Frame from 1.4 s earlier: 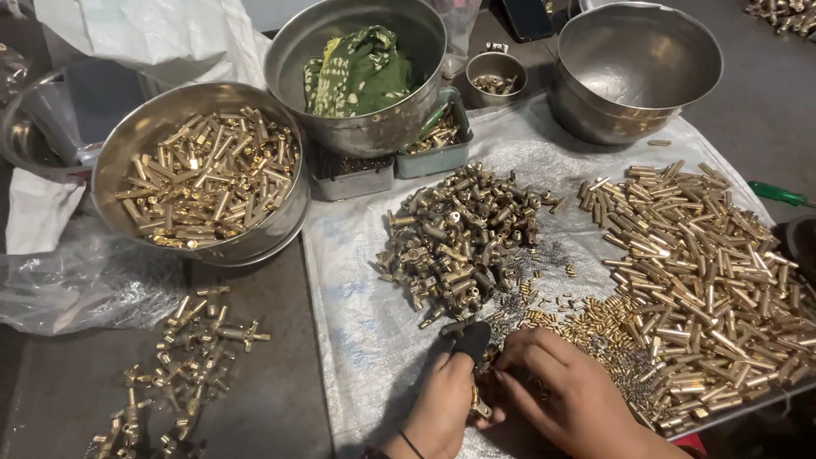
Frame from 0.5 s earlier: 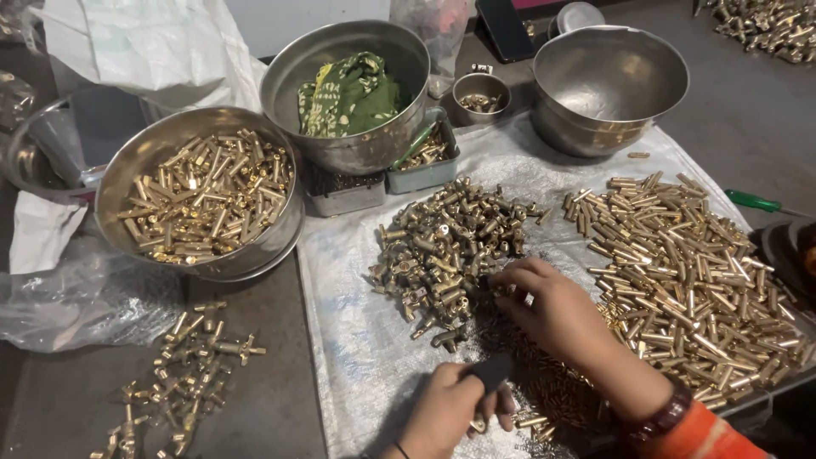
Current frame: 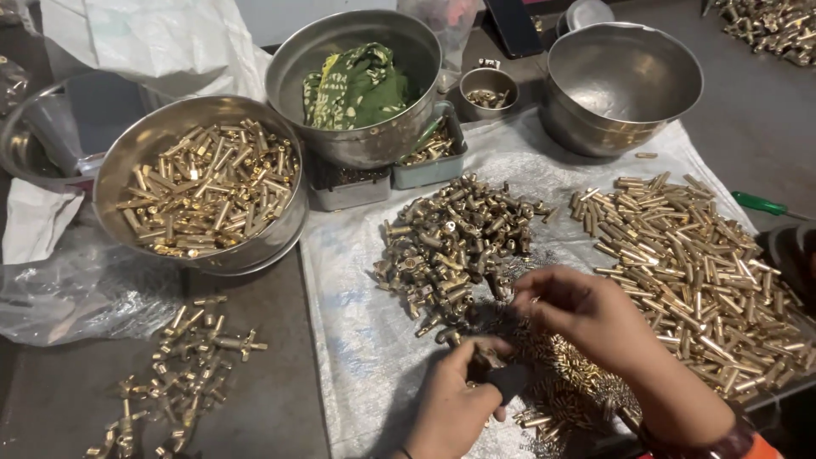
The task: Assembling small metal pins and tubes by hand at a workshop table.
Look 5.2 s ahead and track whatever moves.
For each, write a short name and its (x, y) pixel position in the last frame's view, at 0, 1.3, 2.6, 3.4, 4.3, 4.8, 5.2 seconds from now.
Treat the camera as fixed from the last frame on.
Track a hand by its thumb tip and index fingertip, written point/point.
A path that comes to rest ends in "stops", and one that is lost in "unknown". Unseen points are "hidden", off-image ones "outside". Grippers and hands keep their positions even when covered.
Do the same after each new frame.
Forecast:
brass valve fitting: (482, 362) (496, 371) hidden (507, 377) (515, 389) (491, 398) (471, 395)
short brass tube: hidden hidden hidden (541, 362) (531, 381) hidden hidden
left hand: (514, 381)/(513, 359) (511, 384)/(509, 357) outside (503, 406)/(512, 370) (513, 420)/(523, 406) (504, 361)/(517, 368) (470, 333)/(493, 364)
right hand: (526, 310)/(515, 294) (537, 374)/(527, 359) (468, 315)/(464, 298) (562, 367)/(549, 345) (541, 387)/(528, 376) (569, 315)/(564, 300) (552, 320)/(546, 305)

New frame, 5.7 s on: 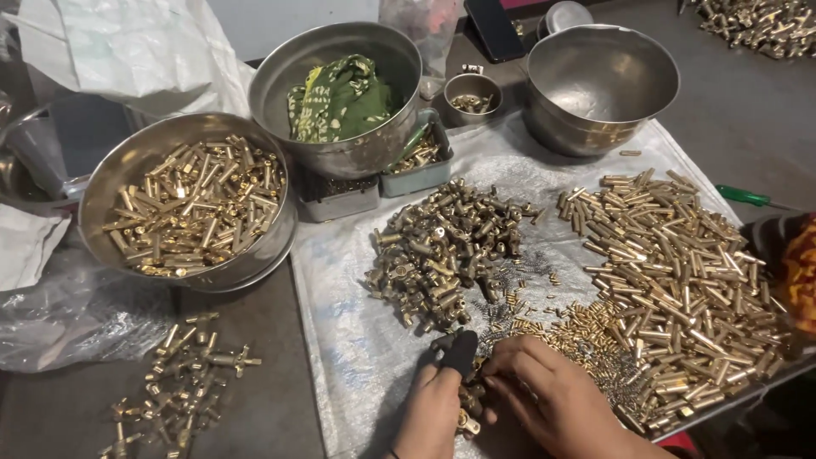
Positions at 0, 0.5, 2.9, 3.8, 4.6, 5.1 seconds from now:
brass valve fitting: (468, 405) (457, 401) (417, 408) (435, 317) (552, 365) (572, 394)
left hand: (460, 362)/(482, 362) (449, 372)/(460, 359) (399, 427)/(407, 407) (437, 334)/(443, 305) (545, 390)/(557, 364) (575, 428)/(600, 394)
right hand: (498, 388)/(495, 371) (523, 392)/(521, 378) (493, 391)/(485, 381) (562, 236)/(552, 206) (589, 355)/(574, 340) (604, 388)/(581, 364)

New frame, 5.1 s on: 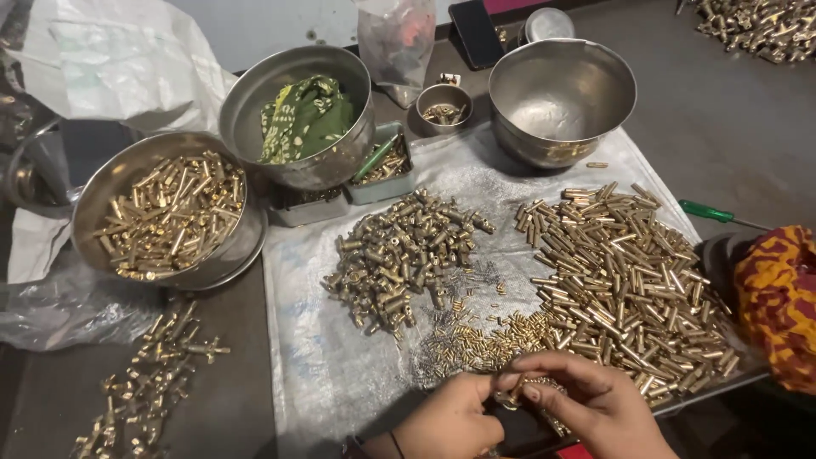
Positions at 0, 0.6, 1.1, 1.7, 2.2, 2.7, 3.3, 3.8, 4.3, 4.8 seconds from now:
brass valve fitting: (507, 398) (481, 375) (462, 358) (480, 372) (481, 374) (465, 365) (448, 356) (488, 360) (482, 364) (463, 357)
left hand: (505, 429)/(534, 399) (510, 372)/(500, 397) (465, 326)/(481, 356) (472, 325)/(485, 363) (472, 352)/(493, 365) (475, 349)/(494, 346) (470, 369)/(472, 347) (494, 384)/(508, 366) (503, 389)/(506, 374) (467, 380)/(479, 364)
right hand: (538, 394)/(521, 370) (524, 386)/(513, 350) (506, 318)/(504, 306) (508, 373)/(507, 356) (497, 356)/(503, 347) (511, 242)/(510, 228) (491, 251)/(492, 244) (514, 368)/(511, 356) (527, 297)/(526, 282) (497, 333)/(490, 325)

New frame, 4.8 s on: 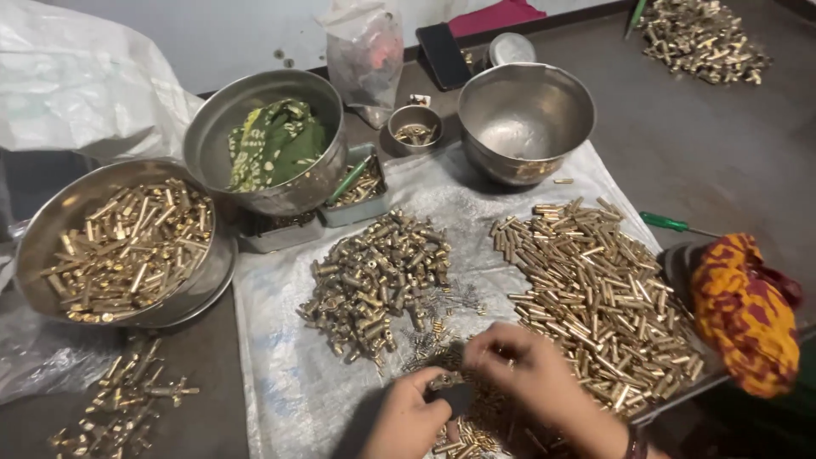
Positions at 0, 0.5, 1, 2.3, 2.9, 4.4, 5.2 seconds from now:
brass valve fitting: (446, 381) (477, 402) (470, 413) (437, 423) outside stops
brass valve fitting: hidden hidden hidden hidden hidden (344, 351) (392, 378)
left hand: (451, 404)/(463, 387) (477, 434)/(494, 409) (466, 397)/(486, 398) (435, 396)/(453, 398) (333, 363)/(320, 322) (333, 383)/(336, 357) (374, 382)/(395, 372)
right hand: (480, 357)/(472, 349) (502, 389)/(490, 368) (503, 366)/(500, 338) (472, 416)/(476, 396) (488, 414)/(494, 397) (465, 374)/(454, 356) (430, 385)/(427, 371)

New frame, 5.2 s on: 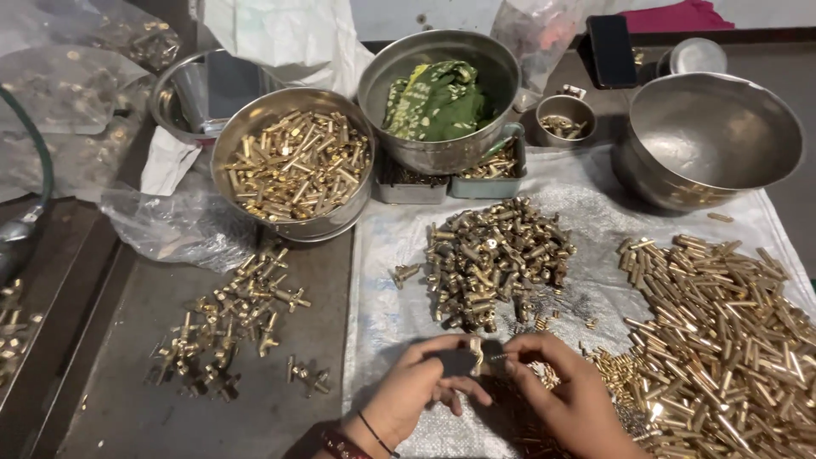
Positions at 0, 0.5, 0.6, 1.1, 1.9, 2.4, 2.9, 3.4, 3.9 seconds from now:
brass valve fitting: (477, 354) (508, 375) (508, 382) (479, 369) (489, 385) (483, 380) (444, 350) (451, 366) (449, 376)
left hand: (460, 351)/(478, 350) (491, 400)/(507, 366) (492, 402)/(512, 368) (477, 387)/(488, 372) (496, 409)/(510, 404) (483, 370)/(493, 385) (435, 328)/(455, 352) (441, 346)/(453, 358) (447, 344)/(458, 363)
right hand: (513, 373)/(512, 359) (537, 389)/(531, 372) (535, 394)/(533, 373) (626, 323)/(628, 299) (524, 372)/(516, 361) (505, 371)/(500, 342) (483, 360)/(481, 347) (464, 359)/(465, 347) (459, 374)/(465, 363)

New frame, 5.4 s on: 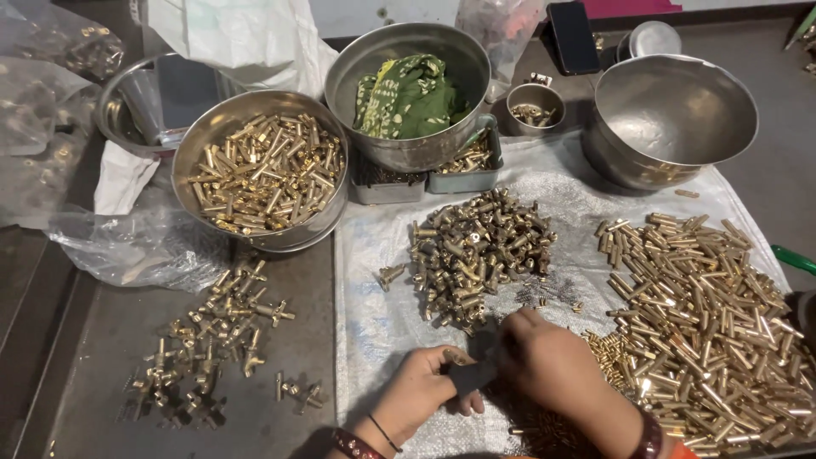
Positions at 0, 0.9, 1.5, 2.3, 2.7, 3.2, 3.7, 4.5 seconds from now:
brass valve fitting: (456, 367) (504, 364) (501, 363) (512, 377) (514, 391) (511, 388) (506, 387) (496, 385)
left hand: (478, 372)/(477, 377) (517, 396)/(520, 383) (520, 385)/(525, 370) (516, 401)/(530, 385) (525, 406)/(539, 393) (518, 414)/(533, 402) (526, 394)/(533, 405) (491, 350)/(512, 376)
right hand: (499, 355)/(505, 331) (559, 354)/(549, 331) (546, 375)/(540, 363) (548, 372)/(540, 365) (584, 333)/(583, 317) (551, 378)/(540, 369) (549, 396)/(538, 374) (536, 382)/(531, 369)

